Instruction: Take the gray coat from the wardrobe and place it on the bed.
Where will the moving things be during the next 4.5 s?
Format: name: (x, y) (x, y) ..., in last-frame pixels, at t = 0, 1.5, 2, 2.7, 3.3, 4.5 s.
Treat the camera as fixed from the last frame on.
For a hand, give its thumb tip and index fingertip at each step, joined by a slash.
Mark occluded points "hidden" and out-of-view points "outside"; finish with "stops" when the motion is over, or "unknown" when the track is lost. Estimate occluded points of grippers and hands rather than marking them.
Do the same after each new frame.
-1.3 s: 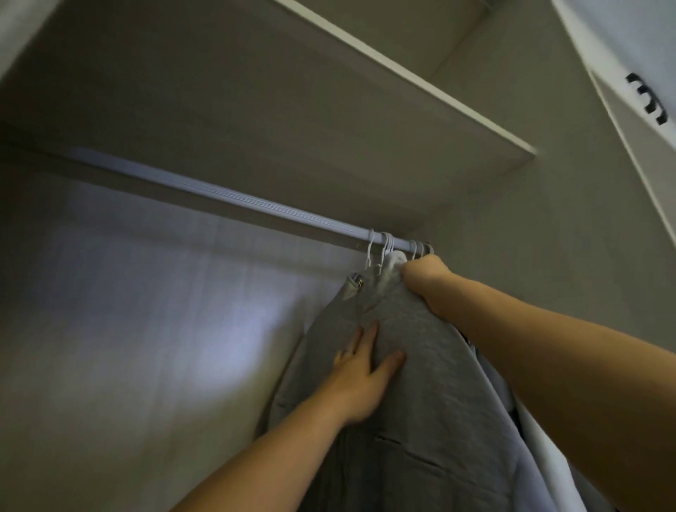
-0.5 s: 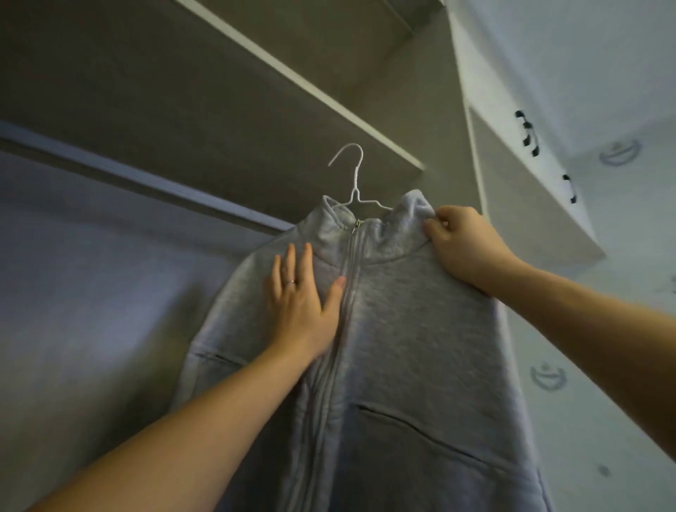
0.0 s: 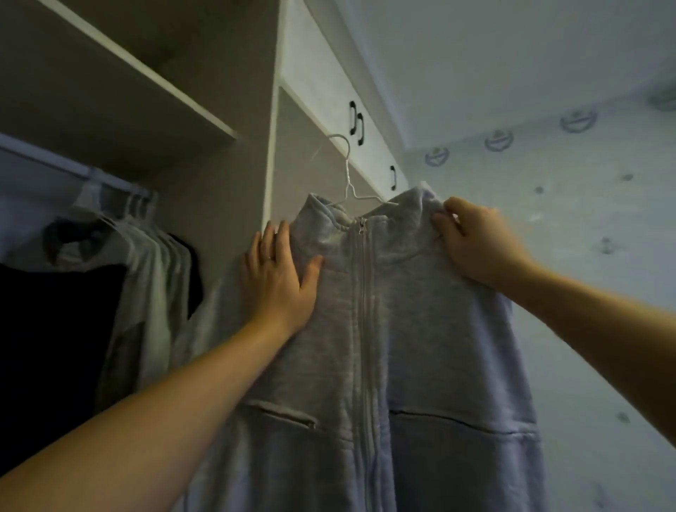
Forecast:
light gray zip-up coat on hanger: (364, 375) outside outside outside outside outside
left hand: (317, 254)/(284, 223) outside outside outside outside unknown
right hand: (434, 212)/(443, 226) outside unknown

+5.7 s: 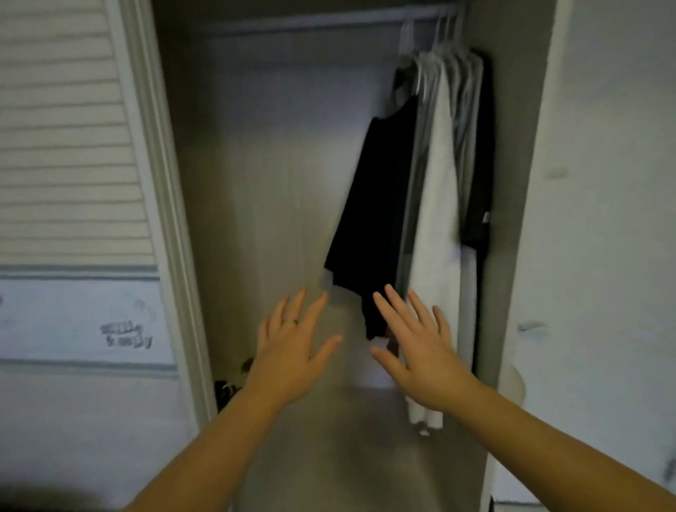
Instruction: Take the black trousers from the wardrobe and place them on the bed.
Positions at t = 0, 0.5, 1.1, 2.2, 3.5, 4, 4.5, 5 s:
black trousers on hanger: (375, 211) (375, 211) (375, 211) (361, 168) (623, 244) hidden hidden hidden
left hand: (338, 335)/(322, 290) (370, 176)/(362, 144) (395, 124)/(390, 110) (376, 124)/(375, 105) outside unknown
right hand: (374, 345)/(380, 292) (379, 136)/(386, 86) (400, 85)/(408, 67) (380, 59)/(376, 55) outside unknown

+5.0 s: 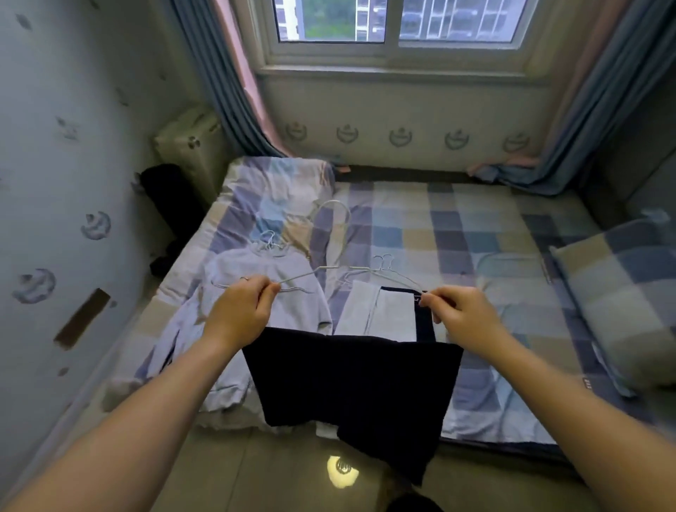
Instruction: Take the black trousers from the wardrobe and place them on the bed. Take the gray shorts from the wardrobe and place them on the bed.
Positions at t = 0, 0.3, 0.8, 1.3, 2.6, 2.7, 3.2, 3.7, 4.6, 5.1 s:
black trousers on hanger: (354, 391) (370, 358) (368, 341) (362, 341) (373, 323) stops
left hand: (274, 285)/(263, 303) (317, 260)/(307, 271) (339, 261)/(334, 267) (346, 271)/(339, 260) (338, 275)/(317, 261) (336, 284)/(311, 270) (280, 454)/(217, 463) unknown
right hand: (424, 296)/(422, 311) (437, 276)/(434, 285) (423, 276)/(419, 280) (397, 281)/(402, 267) (362, 263)/(361, 241) (356, 272)/(352, 248) (289, 417)/(254, 383) unknown

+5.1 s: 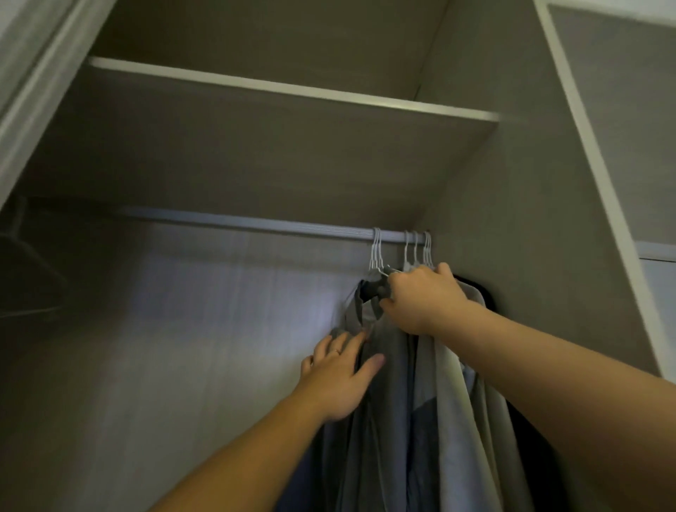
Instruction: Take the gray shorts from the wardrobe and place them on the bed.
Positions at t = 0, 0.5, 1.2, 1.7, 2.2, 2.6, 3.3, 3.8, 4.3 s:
gray denim shorts on hanger: (364, 433) (339, 417) (278, 408) (244, 403) (355, 466) outside hidden hidden hidden
left hand: (379, 353)/(364, 327) (356, 327)/(364, 330) (293, 338)/(297, 339) (284, 322)/(282, 289) (326, 291)/(316, 262) (500, 331)/(499, 350) unknown
right hand: (384, 297)/(397, 295) (351, 272)/(360, 276) (306, 265)/(294, 271) (302, 245)/(293, 248) (383, 282)/(390, 295) outside unknown

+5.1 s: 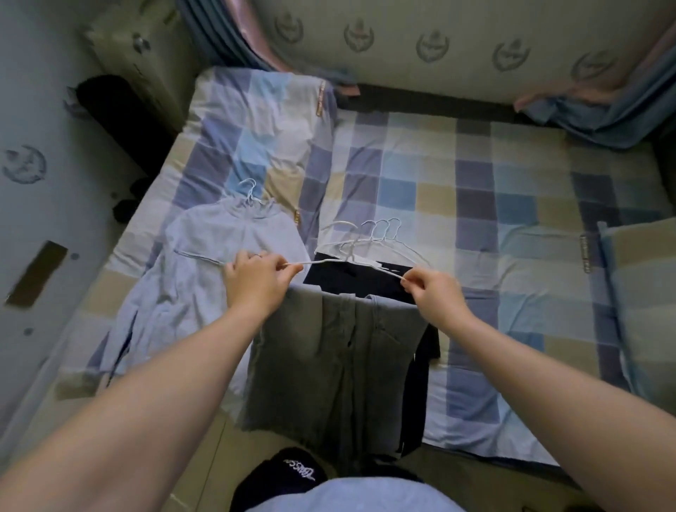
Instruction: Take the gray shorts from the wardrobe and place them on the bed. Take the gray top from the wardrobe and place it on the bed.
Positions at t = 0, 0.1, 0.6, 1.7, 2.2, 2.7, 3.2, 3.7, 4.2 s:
gray denim shorts on hanger: (333, 369) (331, 361) (330, 334) (325, 357) stops
left hand: (299, 261)/(284, 267) (301, 259)/(288, 264) (317, 245)/(310, 230) (285, 283)/(262, 256) (245, 441)/(197, 424) outside unknown
right hand: (405, 280)/(400, 285) (406, 271)/(400, 276) (376, 260)/(388, 244) (321, 280)/(340, 237) (276, 411)/(260, 346) outside unknown

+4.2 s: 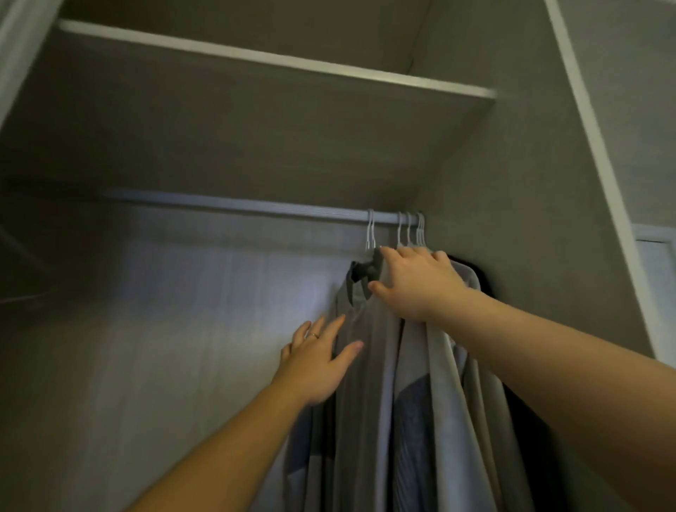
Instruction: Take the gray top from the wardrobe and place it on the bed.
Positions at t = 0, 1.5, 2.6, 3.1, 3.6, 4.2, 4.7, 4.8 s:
gray top with dark collar on hanger: (370, 401) (337, 348) hidden hidden hidden hidden hidden hidden
left hand: (359, 339)/(342, 310) (331, 282)/(326, 264) unknown
right hand: (369, 279)/(384, 250) (362, 219)/(364, 227) unknown

